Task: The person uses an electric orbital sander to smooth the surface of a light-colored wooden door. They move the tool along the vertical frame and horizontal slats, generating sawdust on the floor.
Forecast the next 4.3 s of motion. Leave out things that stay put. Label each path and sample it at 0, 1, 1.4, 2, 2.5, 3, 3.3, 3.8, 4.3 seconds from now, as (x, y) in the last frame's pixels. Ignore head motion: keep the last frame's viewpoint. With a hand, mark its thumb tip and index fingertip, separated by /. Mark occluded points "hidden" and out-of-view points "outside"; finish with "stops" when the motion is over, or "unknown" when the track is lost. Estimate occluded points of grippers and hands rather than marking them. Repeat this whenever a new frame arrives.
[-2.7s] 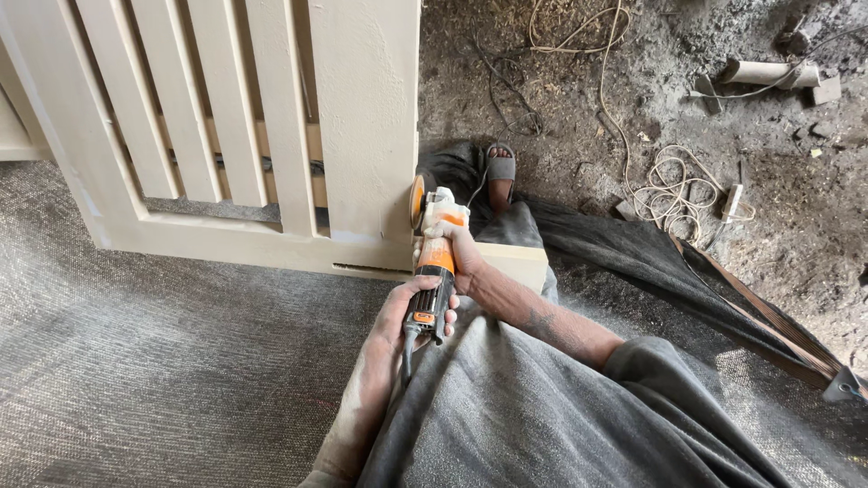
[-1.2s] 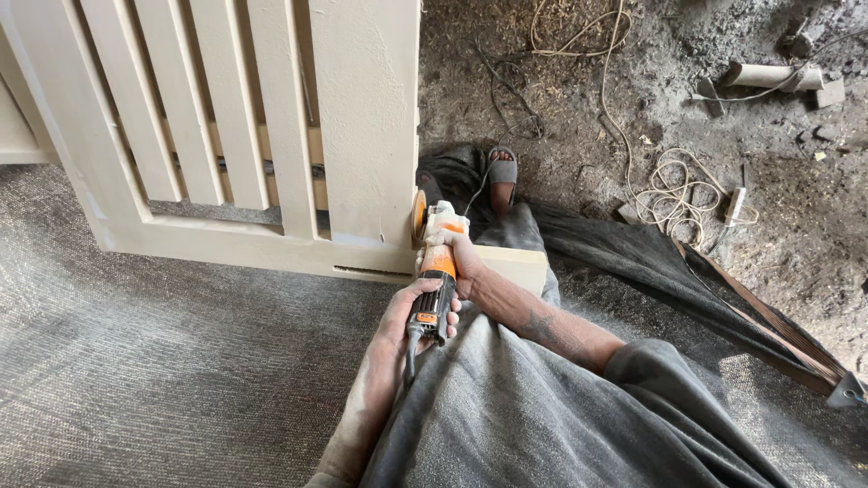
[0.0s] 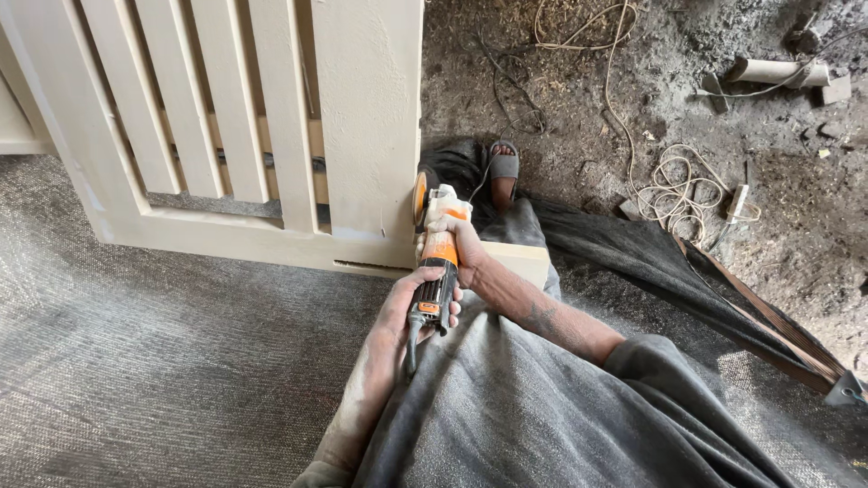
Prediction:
orange and black electric sander: (439, 247) (439, 248) (445, 243) (439, 228) (447, 246) (448, 236) stops
left hand: (436, 271)/(452, 280) (437, 272)/(451, 283) (443, 269)/(459, 279) (439, 251)/(453, 258) (444, 271)/(460, 278) (446, 262)/(462, 265) stops
right hand: (433, 226)/(425, 233) (434, 227)/(425, 234) (440, 223)/(431, 227) (434, 205)/(426, 206) (438, 226)/(433, 224) (440, 216)/(435, 216) (441, 207)/(435, 208) stops

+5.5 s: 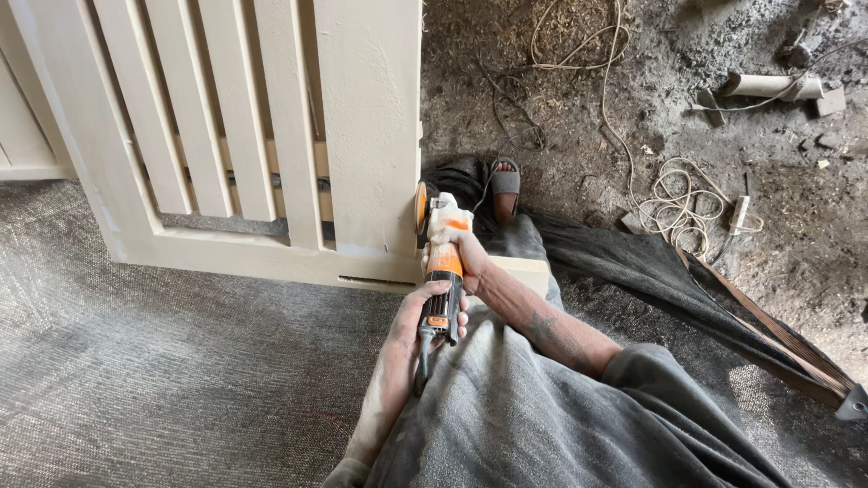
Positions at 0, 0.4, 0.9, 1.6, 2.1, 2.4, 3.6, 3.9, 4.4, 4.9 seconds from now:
orange and black electric sander: (445, 259) (436, 227) (449, 225) (451, 250) (458, 252) (461, 250) (528, 221) (463, 206) (442, 212) (456, 176)
left hand: (442, 284)/(459, 291) (436, 256)/(451, 261) (449, 256)/(462, 263) (451, 274)/(464, 283) (456, 275)/(469, 283) (459, 275)/(473, 281) (465, 254)/(474, 225) (512, 259)/(505, 235) (498, 195)/(477, 174) (502, 169)/(492, 154)
right hand: (437, 238)/(429, 240) (430, 207)/(420, 211) (444, 202)/(433, 202) (447, 226)/(437, 229) (451, 229)/(443, 232) (454, 229)/(447, 230) (522, 203)/(513, 184) (437, 209)/(437, 188) (402, 243)/(417, 214) (433, 195)/(431, 177)

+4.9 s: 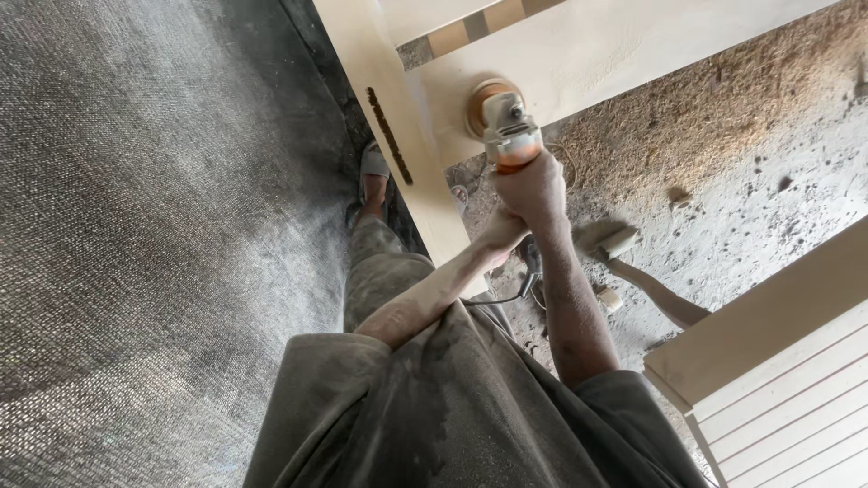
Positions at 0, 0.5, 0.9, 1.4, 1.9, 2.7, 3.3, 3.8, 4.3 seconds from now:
orange and black electric sander: (519, 183) (514, 189) (513, 185) (538, 179) (509, 190) (501, 195) (560, 163) (512, 191) (494, 195)
left hand: (546, 217)/(543, 200) (546, 222)/(547, 208) (547, 222)/(548, 212) (561, 222)/(561, 215) (542, 233)/(544, 221) (538, 232)/(539, 225) (574, 209)/(572, 203) (545, 223)/(547, 218) (534, 225)/(539, 224)
right hand: (499, 173)/(511, 162) (493, 180)/(510, 172) (495, 174)/(509, 166) (514, 164)/(534, 161) (487, 177)/(504, 172) (481, 178)/(500, 173) (540, 147)/(555, 138) (486, 172)/(503, 166) (478, 184)/(495, 179)

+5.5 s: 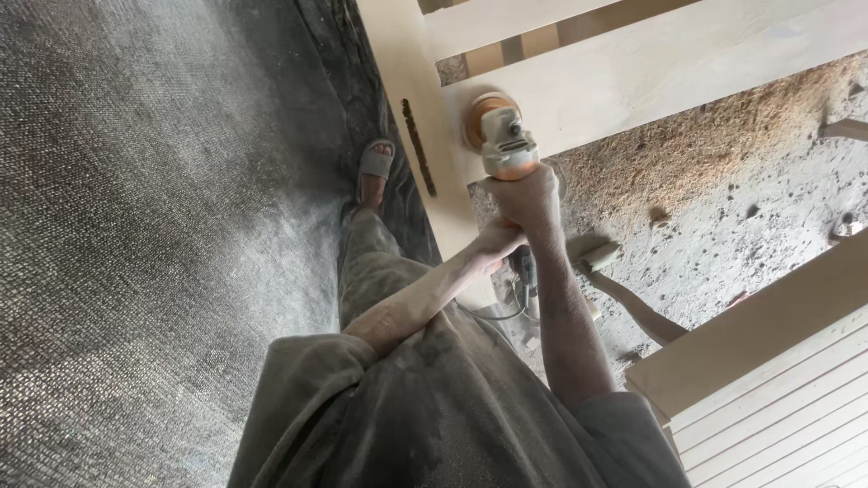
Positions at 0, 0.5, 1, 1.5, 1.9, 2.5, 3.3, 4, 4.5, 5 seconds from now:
orange and black electric sander: (515, 191) (513, 190) (503, 189) (497, 186) (497, 184) (527, 178) (497, 206) (457, 224) (482, 224) (488, 211)
left hand: (540, 228)/(543, 222) (543, 226)/(546, 219) (537, 224)/(540, 220) (534, 213)/(537, 209) (533, 218)/(536, 217) (549, 225)/(550, 225) (531, 231)/(535, 225) (498, 242)/(502, 232) (515, 238)/(520, 226) (519, 228)/(524, 215)
right hand: (487, 184)/(505, 177) (488, 181)/(506, 176) (482, 182)/(497, 177) (478, 178)/(493, 172) (477, 179)/(492, 174) (501, 172)/(514, 169) (476, 194)/(494, 190) (440, 213)/(459, 203) (465, 211)/(480, 202) (466, 191)/(484, 192)

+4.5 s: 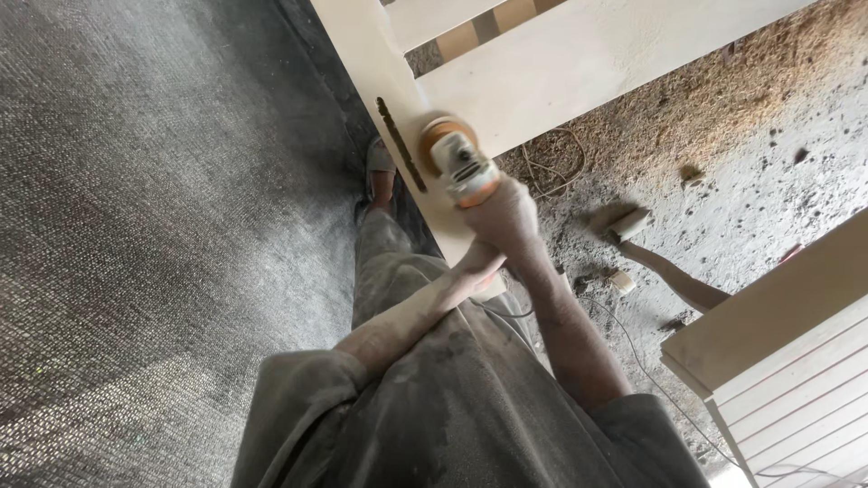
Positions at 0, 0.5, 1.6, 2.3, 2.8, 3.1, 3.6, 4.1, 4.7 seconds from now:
orange and black electric sander: (483, 216) (488, 202) (529, 192) (599, 212) (570, 208) (564, 190) (563, 181) (567, 185) (584, 180)
left hand: (520, 226)/(524, 212) (522, 215)/(528, 201) (505, 247)/(511, 231) (594, 262)/(576, 260) (569, 251)/(548, 248) (565, 232)/(541, 229) (568, 224)/(540, 221) (574, 226)/(543, 223) (586, 219)/(554, 216)
right hand: (462, 205)/(478, 193) (461, 185)/(480, 183) (537, 192)/(546, 175) (615, 196)/(599, 187) (590, 187)/(570, 173) (578, 170)/(559, 156) (571, 162)/(556, 148) (573, 169)/(559, 157) (595, 163)/(584, 148)

